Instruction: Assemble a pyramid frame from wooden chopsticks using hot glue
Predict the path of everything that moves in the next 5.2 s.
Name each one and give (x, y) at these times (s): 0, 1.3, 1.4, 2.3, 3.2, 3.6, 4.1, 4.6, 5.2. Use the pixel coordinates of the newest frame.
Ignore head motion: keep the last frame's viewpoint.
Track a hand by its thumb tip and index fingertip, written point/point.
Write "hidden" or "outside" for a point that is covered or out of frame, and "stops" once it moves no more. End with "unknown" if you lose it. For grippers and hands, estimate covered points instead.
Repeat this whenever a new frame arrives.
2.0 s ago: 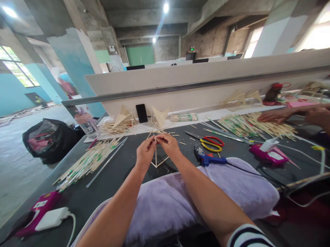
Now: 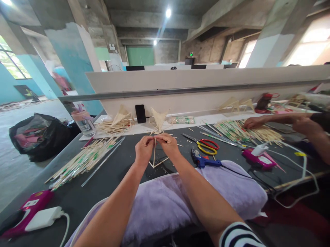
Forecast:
blue hot glue gun: (201, 161) (201, 161) (201, 161) (199, 142) (179, 145) (177, 147) (169, 158) (167, 157) (167, 156)
wooden chopstick pyramid frame: (155, 152) (155, 160) (157, 154) (159, 150) (158, 149) (156, 150) stops
left hand: (153, 140)/(154, 139) (155, 143)/(155, 142) (156, 142)/(155, 140) (156, 144)/(152, 141) (155, 148)/(154, 146) (150, 144)/(151, 141) stops
right hand: (157, 139)/(154, 139) (156, 140)/(144, 135) (173, 149)/(163, 143) (193, 148)/(190, 144) (170, 149)/(171, 150) (169, 152)/(171, 154) (170, 160)/(168, 158) (169, 155)/(168, 157) (170, 154)/(169, 157)

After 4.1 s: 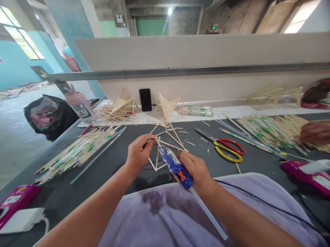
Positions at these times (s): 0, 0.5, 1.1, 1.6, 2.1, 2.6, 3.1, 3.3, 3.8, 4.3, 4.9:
blue hot glue gun: (176, 167) (173, 165) (174, 165) (175, 163) (175, 165) (177, 162) (176, 161) (177, 160) (181, 156) (172, 164) (179, 168)
right hand: (178, 169)/(175, 166) (177, 162)/(175, 164) (179, 161)/(176, 164) (178, 162)/(176, 162) (177, 164)/(175, 164) (176, 165)/(177, 163) (176, 163)/(176, 163) (173, 164)/(177, 163) (175, 158)/(184, 162) (180, 160)/(180, 161) (185, 168)/(183, 165)

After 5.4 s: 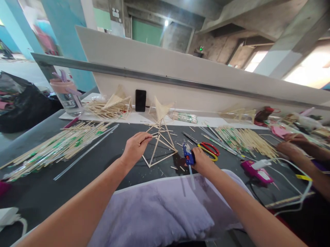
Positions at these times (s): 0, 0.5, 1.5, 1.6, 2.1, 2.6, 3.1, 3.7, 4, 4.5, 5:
blue hot glue gun: (189, 156) (195, 166) stops
left hand: (150, 138)/(153, 138) (151, 139)/(153, 138) (152, 138)/(156, 138) (153, 138)/(156, 138) (157, 139)/(159, 138) (158, 139)/(161, 137) stops
right hand: (189, 161)/(190, 154) (176, 150)/(172, 143) (163, 141)/(159, 141) (163, 141)/(159, 140) (164, 141)/(160, 140) (163, 142)/(160, 141) (164, 142)/(160, 139) stops

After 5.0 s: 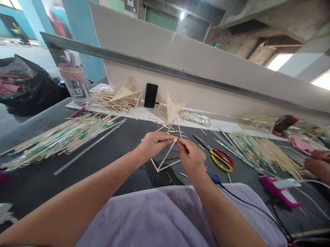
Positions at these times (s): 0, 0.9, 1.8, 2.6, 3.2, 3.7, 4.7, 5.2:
right hand: (178, 143)/(175, 140) (172, 149)/(171, 148) (169, 148)/(168, 152) (168, 148)/(166, 150) (169, 148)/(170, 144) (169, 148)/(168, 142) stops

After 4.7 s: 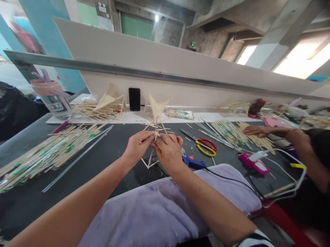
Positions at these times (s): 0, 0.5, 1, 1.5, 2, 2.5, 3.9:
blue hot glue gun: (191, 163) (191, 163) (191, 163) (191, 163) (191, 163) (191, 163) (181, 151)
wooden chopstick pyramid frame: (152, 152) (152, 153) (151, 152) (151, 153) (153, 152) (158, 148) (155, 149)
right hand: (154, 145)/(154, 140) (154, 145)/(153, 139) (154, 144)/(154, 139) (154, 144)/(154, 140) (160, 142)/(159, 139) (207, 157)/(202, 154) (174, 153)/(176, 151)

